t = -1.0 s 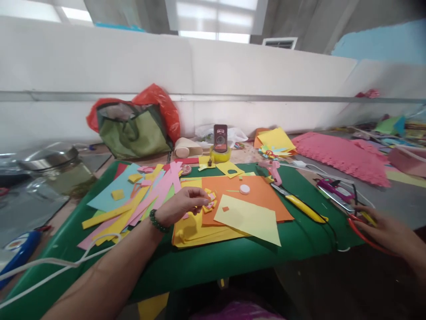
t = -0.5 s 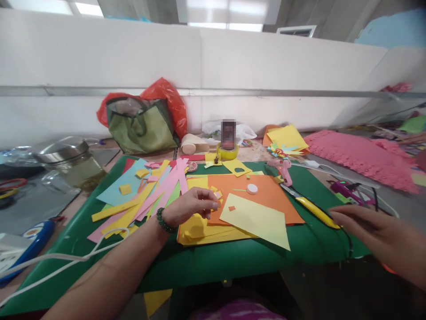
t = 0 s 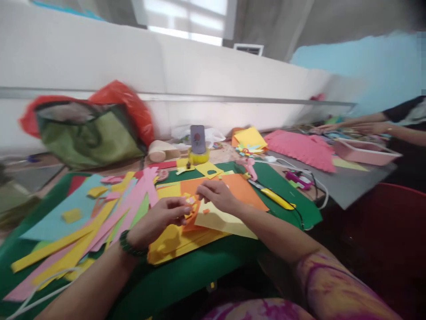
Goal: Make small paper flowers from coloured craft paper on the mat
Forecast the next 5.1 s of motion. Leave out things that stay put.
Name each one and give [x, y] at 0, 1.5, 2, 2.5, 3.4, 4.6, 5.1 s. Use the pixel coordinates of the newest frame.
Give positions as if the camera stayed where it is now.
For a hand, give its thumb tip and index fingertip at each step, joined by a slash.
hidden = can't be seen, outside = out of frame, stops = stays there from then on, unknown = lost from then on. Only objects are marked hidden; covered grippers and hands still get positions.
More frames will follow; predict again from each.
small orange paper strip: [193, 204] hidden hidden [196, 202] [197, 205] [187, 198] [188, 197]

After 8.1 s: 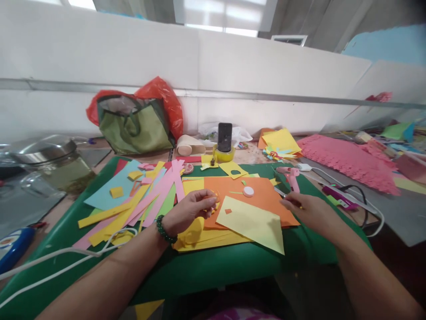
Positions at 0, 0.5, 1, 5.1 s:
left hand: [221, 198]/[214, 205] [213, 206]/[212, 211] [214, 205]/[212, 208] [219, 197]/[216, 205]
right hand: [281, 199]/[287, 208] [218, 200]/[219, 204] [213, 193]/[211, 197] unknown

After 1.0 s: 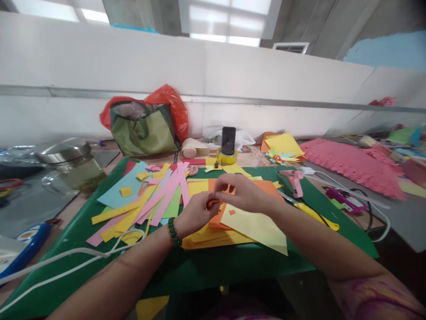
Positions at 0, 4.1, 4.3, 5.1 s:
left hand: [218, 205]/[216, 208] [224, 197]/[220, 205] [222, 198]/[219, 204] [219, 208]/[211, 210]

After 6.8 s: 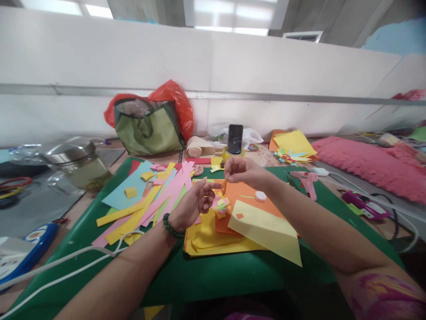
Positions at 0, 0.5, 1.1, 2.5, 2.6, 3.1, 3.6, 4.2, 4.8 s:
small orange paper strip: [224, 187] [221, 194] [218, 187] [216, 197] stops
left hand: [211, 181]/[219, 190] [223, 195]/[218, 200] [218, 187]/[212, 194] [203, 186]/[205, 185] [200, 187]/[205, 186] [202, 208]/[215, 204] [200, 214]/[215, 209] [201, 214]/[215, 212] [201, 215]/[213, 209]
right hand: [227, 182]/[228, 172] [223, 194]/[221, 184] [220, 190]/[220, 179] [215, 195]/[216, 189] [214, 196]/[215, 190] [213, 197]/[214, 191] stops

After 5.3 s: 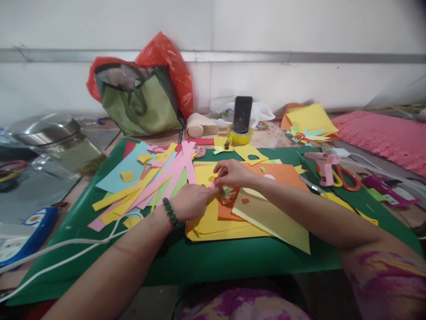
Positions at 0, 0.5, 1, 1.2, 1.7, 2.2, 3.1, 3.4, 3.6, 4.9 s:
left hand: [203, 199]/[216, 195] [202, 199]/[216, 195] [201, 201]/[219, 191] [202, 201]/[218, 193] [205, 201]/[221, 191] [205, 183]/[202, 179] [120, 151]/[124, 153] [147, 168]/[141, 168] [151, 170]/[146, 169] [237, 188]/[224, 191]
right hand: [218, 183]/[215, 176] [218, 182]/[215, 175] [232, 167]/[232, 167] [242, 180]/[241, 182] [304, 212]/[302, 212] [323, 227]/[318, 225] [298, 227]/[292, 221] [294, 230]/[289, 223] [297, 233]/[291, 225] [227, 201]/[234, 194]

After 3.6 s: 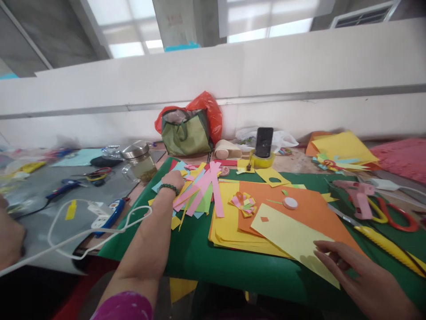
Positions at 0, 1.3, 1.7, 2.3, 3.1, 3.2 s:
small yellow paper strip: hidden [247, 201] [256, 202] [257, 209] [259, 211] [259, 213]
left hand: [187, 181]/[183, 180] [255, 197]/[245, 201] [256, 207]/[251, 205] [261, 213]/[251, 216] [259, 201]/[258, 224] [261, 213]/[256, 225]
right hand: [316, 253]/[314, 250] [247, 209]/[253, 204] [259, 202]/[261, 202] [267, 201]/[261, 198] [269, 209]/[261, 209] [272, 216]/[257, 214]

